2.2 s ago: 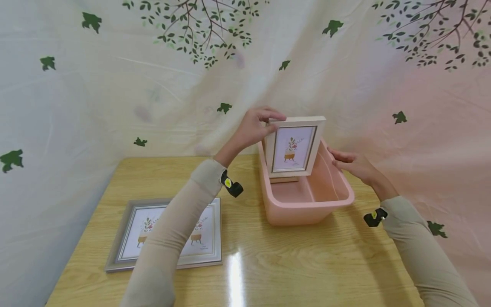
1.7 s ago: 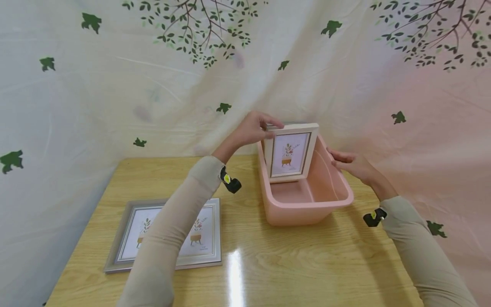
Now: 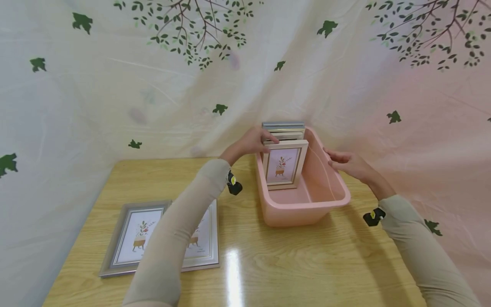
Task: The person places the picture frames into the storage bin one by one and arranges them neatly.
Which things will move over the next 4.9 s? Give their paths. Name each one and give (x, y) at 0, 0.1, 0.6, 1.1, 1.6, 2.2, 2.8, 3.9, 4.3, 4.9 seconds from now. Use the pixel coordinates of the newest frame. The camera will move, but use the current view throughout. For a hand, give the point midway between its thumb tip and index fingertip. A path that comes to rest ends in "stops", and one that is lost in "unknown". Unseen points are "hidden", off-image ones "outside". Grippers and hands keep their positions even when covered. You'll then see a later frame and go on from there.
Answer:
left hand: (274, 148) (273, 148) (270, 145) (270, 145) (266, 144) (239, 171) (203, 190) (190, 207) stops

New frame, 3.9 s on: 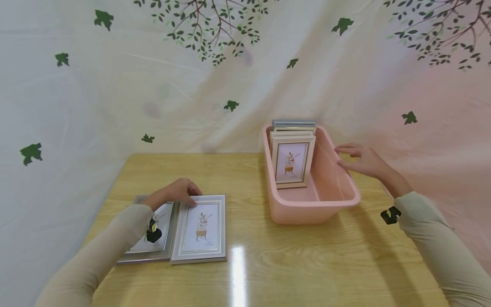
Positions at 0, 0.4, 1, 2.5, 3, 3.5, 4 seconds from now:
white picture frame: (201, 228) (201, 227) (201, 227) (204, 227) (204, 225) (206, 218) (209, 207)
left hand: (200, 201) (200, 201) (202, 199) (202, 195) (203, 193) (204, 185) (203, 174)

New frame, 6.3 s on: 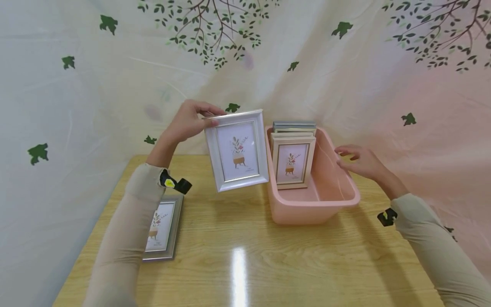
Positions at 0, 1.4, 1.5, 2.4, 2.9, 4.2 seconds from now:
white picture frame: (238, 151) (294, 134) (301, 132) (304, 153) (300, 160) (296, 168)
left hand: (222, 118) (281, 99) (288, 98) (297, 122) (293, 137) (288, 147)

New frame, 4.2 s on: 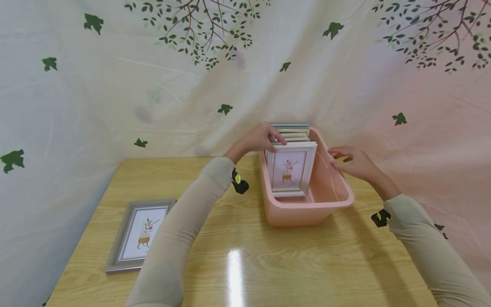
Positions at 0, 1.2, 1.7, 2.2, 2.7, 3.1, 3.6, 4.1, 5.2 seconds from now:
left hand: (281, 148) (281, 148) (278, 151) (277, 149) (277, 147) (277, 145) (249, 145) (205, 164) (134, 196)

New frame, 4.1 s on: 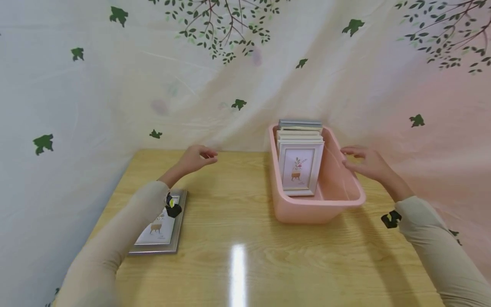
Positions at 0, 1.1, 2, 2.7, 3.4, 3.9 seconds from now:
left hand: (218, 158) (149, 185) (149, 193) (148, 194) (148, 192) (157, 190)

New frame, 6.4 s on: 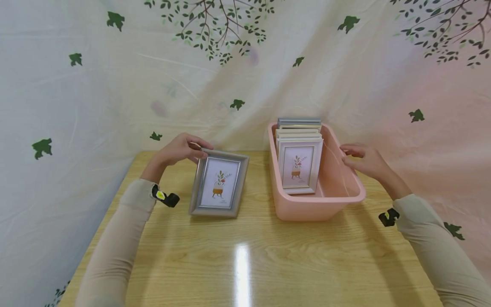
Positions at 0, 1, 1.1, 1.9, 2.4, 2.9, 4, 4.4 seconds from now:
silver-grey picture frame: (220, 183) (228, 161) (230, 158) (246, 138) (266, 125) (290, 125) (319, 139) (317, 152)
left hand: (209, 153) (212, 129) (213, 126) (228, 99) (245, 86) (272, 87) (305, 105) (306, 119)

